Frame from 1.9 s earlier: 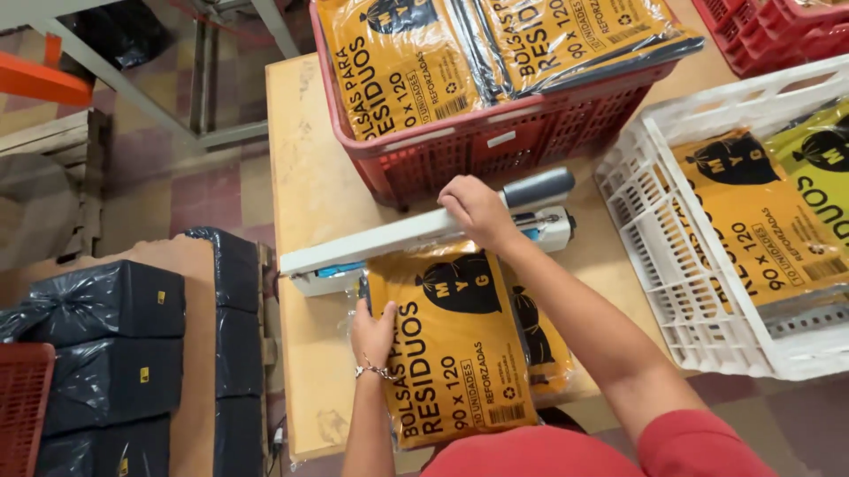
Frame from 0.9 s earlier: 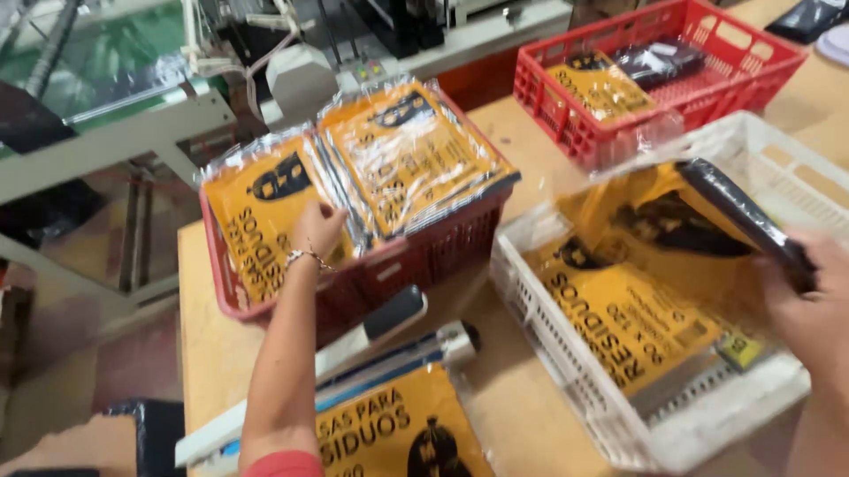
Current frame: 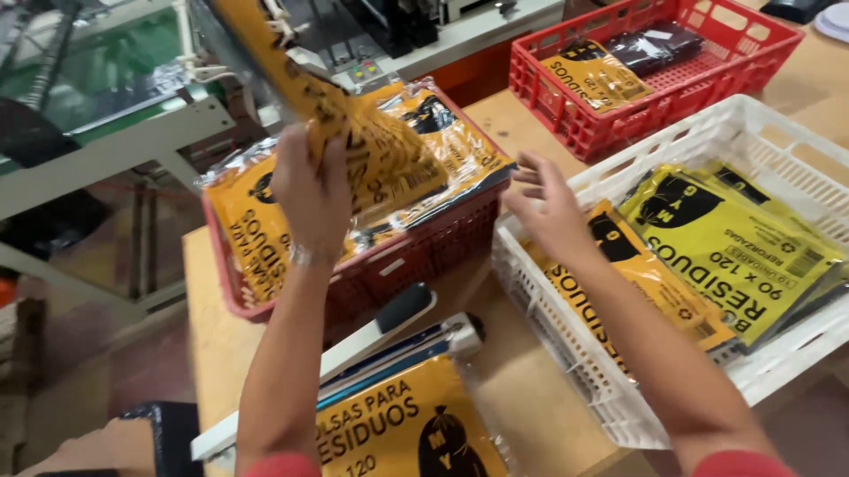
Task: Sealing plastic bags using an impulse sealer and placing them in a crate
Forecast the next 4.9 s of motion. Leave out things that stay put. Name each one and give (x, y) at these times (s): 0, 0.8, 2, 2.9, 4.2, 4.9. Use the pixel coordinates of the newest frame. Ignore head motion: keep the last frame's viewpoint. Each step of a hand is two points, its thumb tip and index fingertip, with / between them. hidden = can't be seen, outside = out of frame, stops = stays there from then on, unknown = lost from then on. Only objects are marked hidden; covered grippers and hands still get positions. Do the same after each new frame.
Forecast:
white impulse sealer arm with grey handle: (325, 362) (325, 362) (325, 362) (325, 362) (339, 371) (340, 371)
orange pack of garbage bags: (338, 119) outside outside outside outside outside
left hand: (330, 137)/(318, 146) outside (279, 432)/(281, 434) (295, 416)/(288, 411) (319, 455)/(315, 460) (320, 454)/(317, 460)
right hand: (504, 200)/(522, 157) outside (401, 359)/(399, 357) (376, 365)/(386, 367) (339, 359)/(363, 344) (335, 357)/(356, 346)

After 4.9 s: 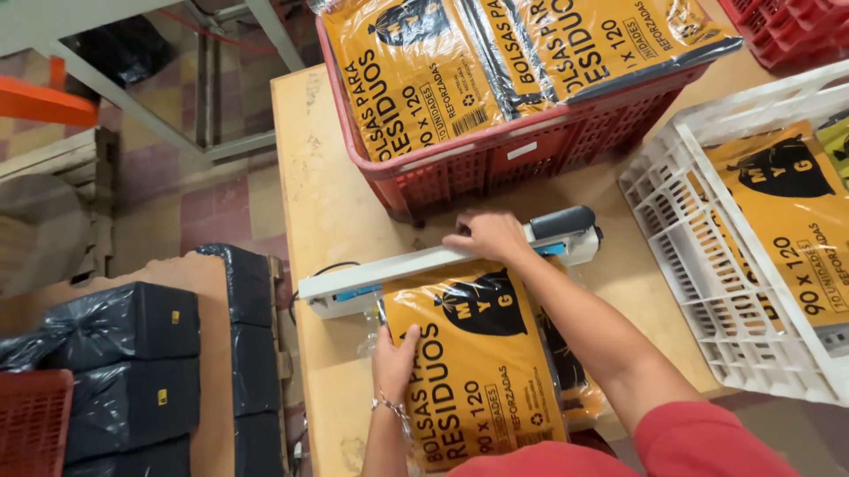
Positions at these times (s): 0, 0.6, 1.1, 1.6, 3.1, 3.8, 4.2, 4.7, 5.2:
orange pack of garbage bags: (471, 368) (477, 364) (675, 269) hidden (813, 238) stops
orange pack of garbage bags: (610, 33) (610, 33) (610, 33) (610, 33) (663, 90) (491, 378) (489, 371) (482, 371) (480, 368)
left hand: (418, 328)/(411, 332) (431, 368)/(412, 354) (509, 251)/(509, 256) (465, 76)/(441, 76) (566, 63)/(568, 51) (409, 345)/(414, 355) (393, 297)/(394, 297) (382, 282)/(381, 281) (386, 298)/(382, 295)
right hand: (444, 239)/(462, 233) (538, 311)/(543, 267) outside unknown

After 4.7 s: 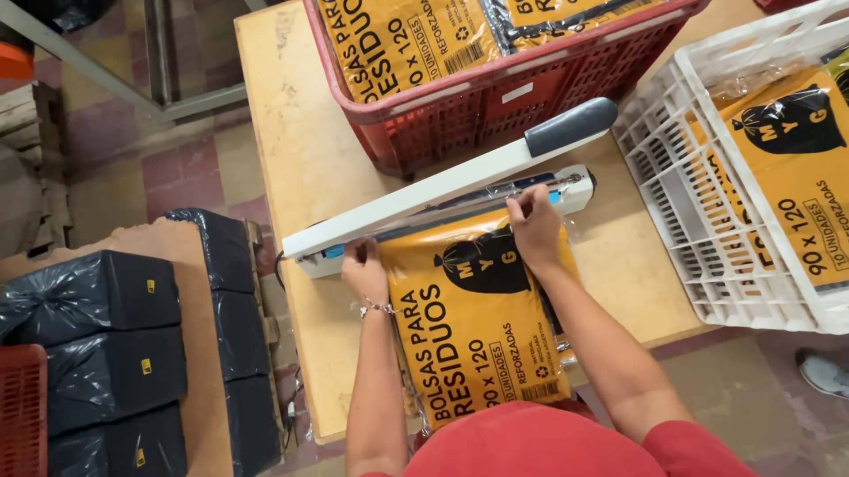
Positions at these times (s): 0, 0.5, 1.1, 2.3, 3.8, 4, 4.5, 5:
white impulse sealer arm with grey handle: (451, 182) (451, 182) (442, 191) (434, 211) (444, 194) stops
orange pack of garbage bags: (475, 325) (473, 322) (472, 323) (467, 323) (504, 322) (552, 317) (662, 267) outside
left hand: (372, 241)/(370, 240) (376, 257)/(372, 255) (372, 247)/(365, 244) (411, 289)/(397, 297) (449, 339)/(426, 326) (461, 269)/(468, 265) (475, 209)/(468, 224) (449, 34)/(427, 46)
right hand: (510, 203)/(521, 203) (509, 204)/(500, 201) (445, 177)/(455, 176) (436, 199)/(461, 192) (545, 324)/(544, 309) (593, 307)/(587, 292) (764, 287)/(762, 252) outside

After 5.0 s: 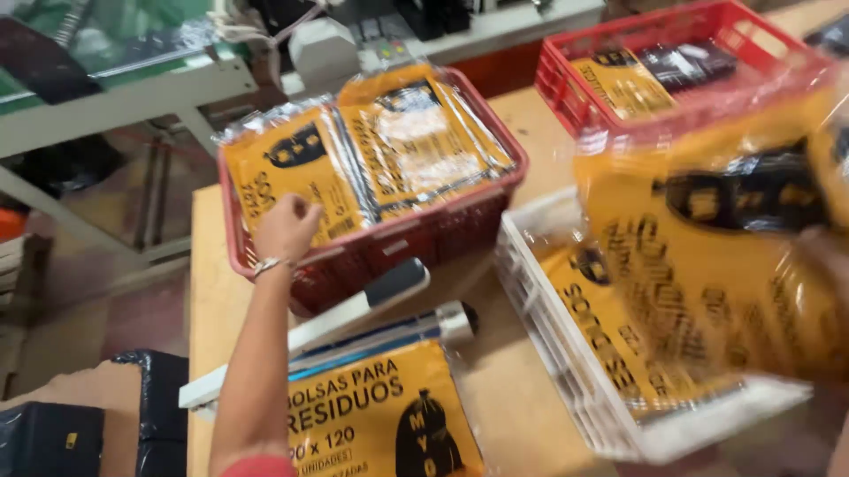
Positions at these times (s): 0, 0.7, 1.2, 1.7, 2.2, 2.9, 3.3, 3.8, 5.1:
white impulse sealer arm with grey handle: (312, 330) (312, 330) (312, 330) (312, 330) (312, 330) (312, 330) (312, 330) (312, 330) (329, 347)
orange pack of garbage bags: (723, 252) (633, 306) stops
orange pack of garbage bags: (418, 139) (417, 129) (380, 108) (366, 287) outside (360, 463) (356, 459) (364, 467) (368, 463)
left hand: (318, 207)/(305, 214) (369, 203)/(361, 195) (307, 296)/(311, 296) (313, 339)/(317, 300) outside/(271, 452) (285, 376)/(287, 373) (274, 379)/(275, 375) (286, 413)/(280, 412) (279, 389)/(270, 391)
right hand: (774, 239)/(783, 219) (447, 149)/(460, 144) (412, 96)/(423, 86) (499, 321)/(517, 298) (449, 396)/(449, 368) (409, 341)/(410, 340) (404, 330)/(406, 329) (410, 344)/(412, 340) (325, 333)/(352, 327)

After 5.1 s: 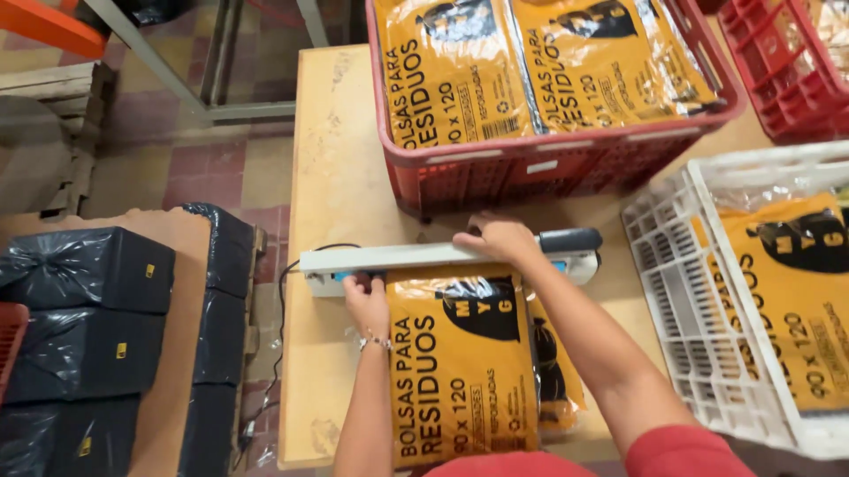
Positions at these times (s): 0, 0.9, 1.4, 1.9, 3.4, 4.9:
white impulse sealer arm with grey handle: (451, 252) (451, 249) (451, 248) (462, 243) (469, 228) (469, 228)
orange pack of garbage bags: (462, 368) (459, 360) (458, 356) (463, 368) hidden (792, 290)
orange pack of garbage bags: (454, 66) (454, 66) (454, 66) (454, 66) (447, 55) (471, 262)
left hand: (379, 278)/(368, 277) (413, 318)/(399, 320) (414, 320)/(400, 320) (420, 321)/(401, 312) (461, 87)/(419, 82) (412, 250)/(413, 223)

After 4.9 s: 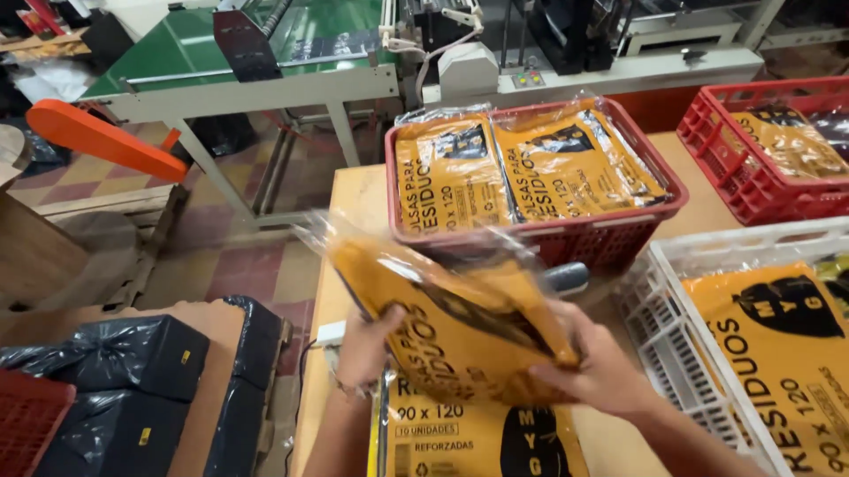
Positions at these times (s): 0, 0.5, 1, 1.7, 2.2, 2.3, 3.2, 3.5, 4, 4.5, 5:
white impulse sealer arm with grey handle: (457, 298) (457, 298) (457, 298) (457, 298) (457, 298) (457, 298) (446, 319) stops
orange pack of garbage bags: (451, 318) (471, 420) (475, 444) (470, 439) (464, 437) (463, 435) (463, 442) (465, 437) (460, 426) (458, 423) (461, 432)
left hand: (405, 310)/(408, 291) (393, 377)/(403, 382) (414, 357)/(415, 358) (400, 362)/(399, 359) (396, 351)/(392, 347) (395, 348)/(394, 344) (389, 348)/(380, 358) (402, 360)/(388, 361) (421, 374)/(411, 387) (420, 376)/(407, 382) (424, 383)/(401, 386)
right hand: (534, 360)/(534, 311) (516, 365)/(510, 362) (498, 367)/(514, 353) (520, 339)/(521, 336) (512, 329)/(509, 331) (511, 326)/(509, 329) (444, 302)/(468, 310) (445, 313)/(466, 310) stops

